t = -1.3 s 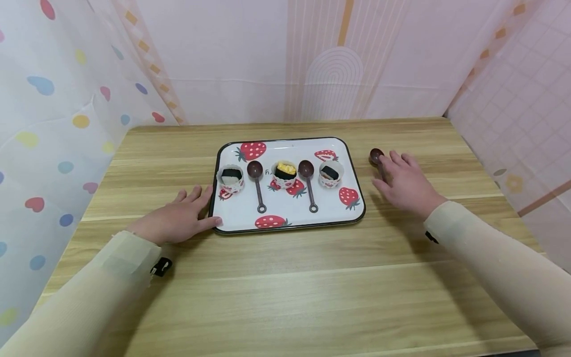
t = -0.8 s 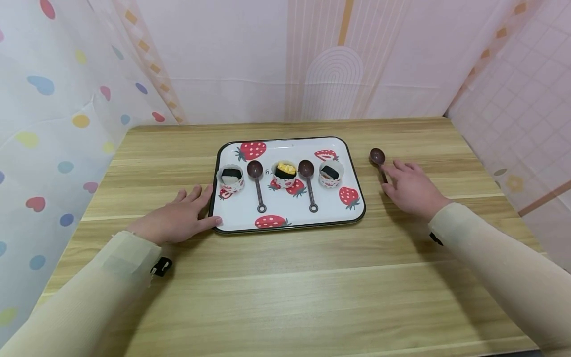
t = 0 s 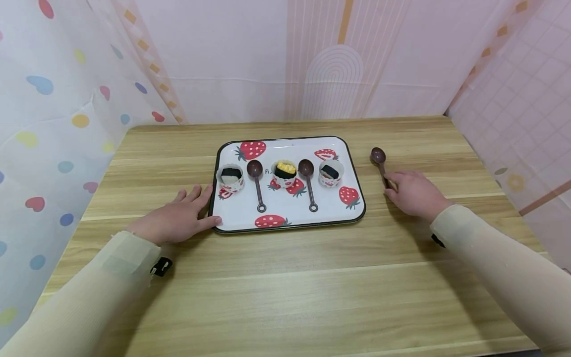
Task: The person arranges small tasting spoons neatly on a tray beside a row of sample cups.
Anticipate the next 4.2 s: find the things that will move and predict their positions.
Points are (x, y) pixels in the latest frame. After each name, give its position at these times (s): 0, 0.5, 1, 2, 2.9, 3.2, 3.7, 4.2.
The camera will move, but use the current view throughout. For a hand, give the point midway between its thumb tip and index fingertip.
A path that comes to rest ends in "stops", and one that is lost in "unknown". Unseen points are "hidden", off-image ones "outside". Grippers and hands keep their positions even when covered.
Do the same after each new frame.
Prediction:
dark brown tasting spoon: (382, 167) (382, 168) (382, 168) (388, 169) (388, 171) (373, 166) (353, 172) (346, 171)
right hand: (371, 183) (373, 184) (373, 184) (379, 187) (374, 189) (361, 185) (344, 191) (337, 193)

